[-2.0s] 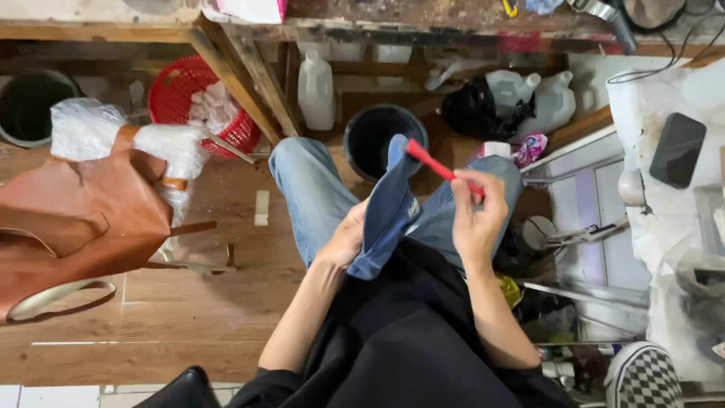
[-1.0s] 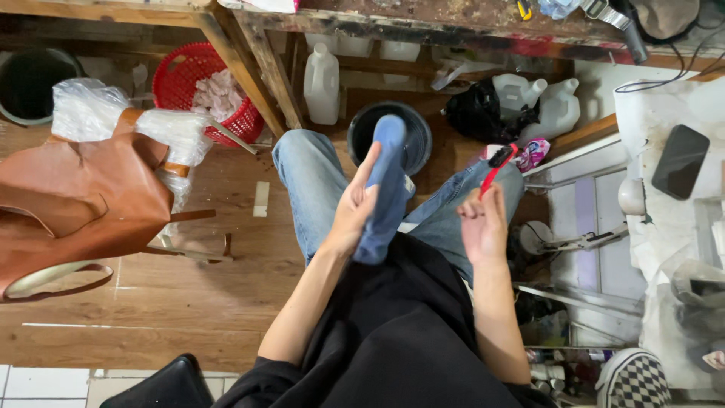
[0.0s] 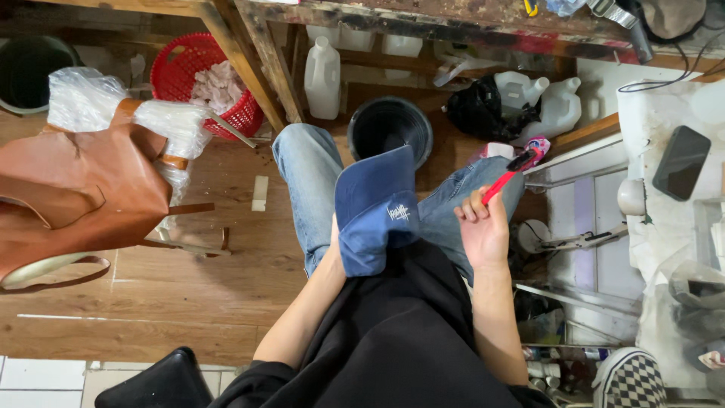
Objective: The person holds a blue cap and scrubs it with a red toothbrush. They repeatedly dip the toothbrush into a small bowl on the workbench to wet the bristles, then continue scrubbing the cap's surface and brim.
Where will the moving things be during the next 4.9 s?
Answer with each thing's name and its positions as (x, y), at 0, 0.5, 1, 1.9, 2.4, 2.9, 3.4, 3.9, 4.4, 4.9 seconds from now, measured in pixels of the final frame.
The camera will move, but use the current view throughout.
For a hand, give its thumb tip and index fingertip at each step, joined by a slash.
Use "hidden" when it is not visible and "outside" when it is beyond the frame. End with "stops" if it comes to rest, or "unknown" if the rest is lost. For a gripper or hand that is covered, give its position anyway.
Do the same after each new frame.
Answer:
blue baseball cap: (376, 211) (372, 202) (391, 208) (370, 203) (370, 213) (363, 219) (341, 193) (362, 190) (358, 196) (380, 181)
red toothbrush: (502, 181) (489, 184) (427, 184) (486, 140) (476, 197) (475, 192) (464, 175) (467, 171) (450, 179) (438, 187)
left hand: (359, 208)/(367, 204) (364, 209)/(371, 203) (371, 214)/(377, 210) (328, 202)/(336, 196) (325, 221)/(334, 214) (327, 223)/(335, 216) (317, 215)/(326, 204) (315, 217)/(324, 205) (364, 190)/(370, 174) (376, 186)/(382, 165)
right hand: (502, 198)/(485, 198) (488, 201)/(474, 199) (442, 188)/(447, 182) (492, 162)/(470, 174) (480, 230)/(454, 231) (484, 208)/(463, 211) (472, 198)/(450, 198) (474, 193)/(453, 197) (449, 207)/(433, 208) (384, 248)/(417, 187)

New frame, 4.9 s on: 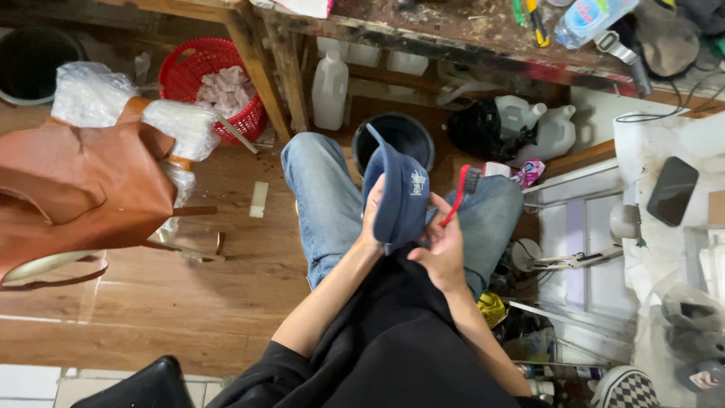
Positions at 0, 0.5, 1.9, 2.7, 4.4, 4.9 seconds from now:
blue baseball cap: (400, 193) (445, 187) (445, 193) (364, 201) (372, 174) (371, 161)
red toothbrush: (458, 202) (508, 199) (502, 218) (476, 209) hidden (450, 192)
left hand: (397, 198)/(401, 177) (441, 201)/(437, 182) (387, 193)/(369, 195) (372, 207)/(367, 185) (358, 183)/(365, 160) (355, 178)/(358, 156)
right hand: (403, 258)/(435, 200) (485, 219)/(472, 212) (486, 220)/(476, 226) (478, 221)/(460, 203) unknown

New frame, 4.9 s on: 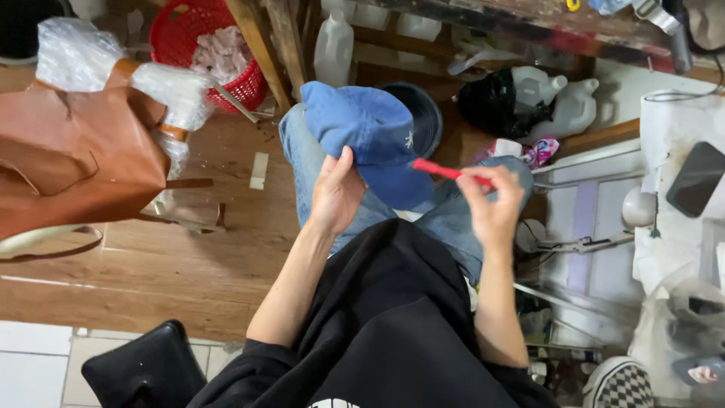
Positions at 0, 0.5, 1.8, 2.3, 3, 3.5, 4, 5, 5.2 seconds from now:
blue baseball cap: (368, 138) (385, 138) (391, 137) (381, 139) (386, 137) (390, 133) (389, 142) (405, 143) (388, 149)
red toothbrush: (453, 175) (463, 186) (446, 212) (451, 211) (487, 204) (462, 207) (444, 206) (457, 200) (443, 203)
left hand: (351, 157)/(354, 133) (362, 163)/(364, 139) (353, 162)/(353, 140) (350, 161)/(348, 141) (349, 159)/(347, 138) (355, 163)/(353, 142) (374, 170)/(374, 145) (380, 179)/(377, 150) (385, 183)/(388, 157)
right hand: (460, 179)/(466, 178) (464, 196)/(471, 194) (463, 215)/(470, 218) (466, 217)/(473, 218) (486, 215)/(493, 217) (472, 218)/(479, 218) (455, 216)/(463, 214) (469, 209)/(477, 206) (458, 212)/(467, 208)

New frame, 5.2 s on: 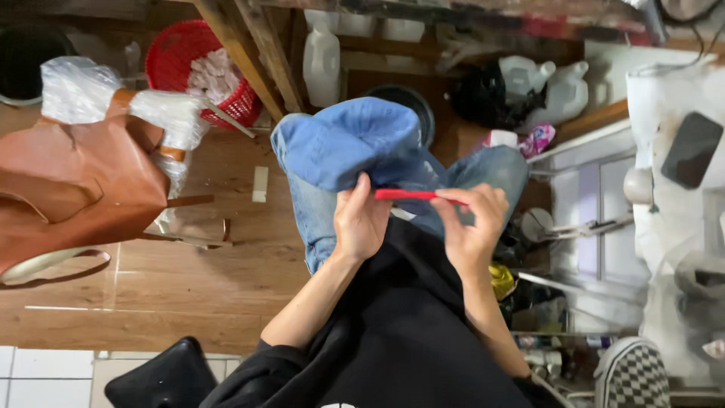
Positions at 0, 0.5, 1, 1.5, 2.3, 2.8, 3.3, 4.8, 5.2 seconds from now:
blue baseball cap: (362, 147) (375, 157) (391, 160) (380, 165) (389, 168) (401, 171) (401, 162) (369, 154) (375, 159)
red toothbrush: (420, 195) (451, 194) (451, 192) (429, 211) (409, 218) (420, 210) (426, 189) (461, 199) (443, 207)
left hand: (363, 181)/(363, 155) (371, 183)/(375, 155) (357, 178)/(360, 154) (342, 174)/(344, 154) (376, 166)/(381, 145) (383, 168)/(397, 150) (371, 162)/(383, 142) (322, 151)/(321, 129) (330, 153)/(332, 133)
right hand: (436, 202)/(444, 198) (452, 201)/(460, 198) (462, 196)/(469, 195) (446, 209)/(453, 208) (428, 211)/(432, 211) (435, 208)/(441, 204) (437, 197)/(444, 193) (458, 209)/(465, 206) (452, 213)/(457, 210)

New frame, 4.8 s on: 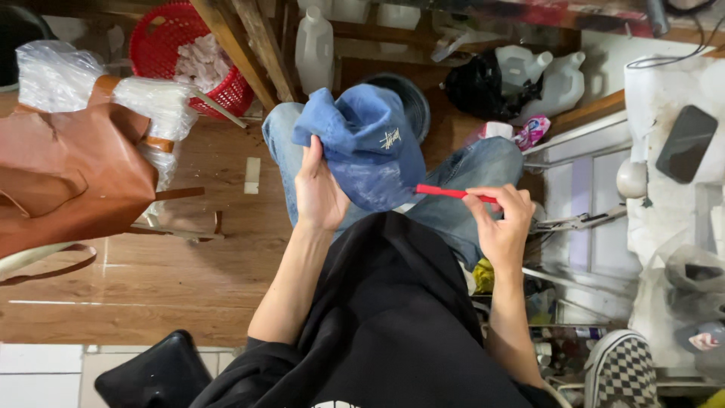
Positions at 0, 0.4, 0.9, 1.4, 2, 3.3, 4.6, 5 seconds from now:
blue baseball cap: (362, 147) (369, 152) (384, 168) (388, 165) (376, 164) (366, 147) (355, 148) (366, 145)
red toothbrush: (457, 194) (438, 202) (466, 186) (442, 188) (456, 190) (435, 203) (437, 192) (426, 195)
left hand: (314, 143)/(313, 121) (323, 146)/(324, 125) (340, 151)/(344, 130) (341, 150)/(341, 130) (329, 147)/(330, 126) (308, 149)/(308, 128) (299, 160)/(297, 139) (305, 154)/(305, 133)

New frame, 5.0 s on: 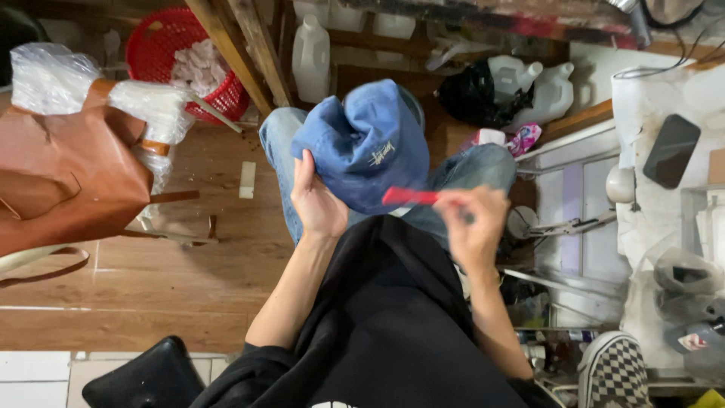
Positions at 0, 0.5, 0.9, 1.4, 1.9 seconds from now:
blue baseball cap: (365, 147) (380, 168) (366, 156) (357, 149) (354, 146)
red toothbrush: (424, 197) (424, 200) (450, 190) (452, 190) (431, 197)
left hand: (304, 156)/(304, 135) (321, 154)/(324, 136) (310, 152)/(312, 133) (298, 157)/(299, 137) (295, 155)/(294, 135)

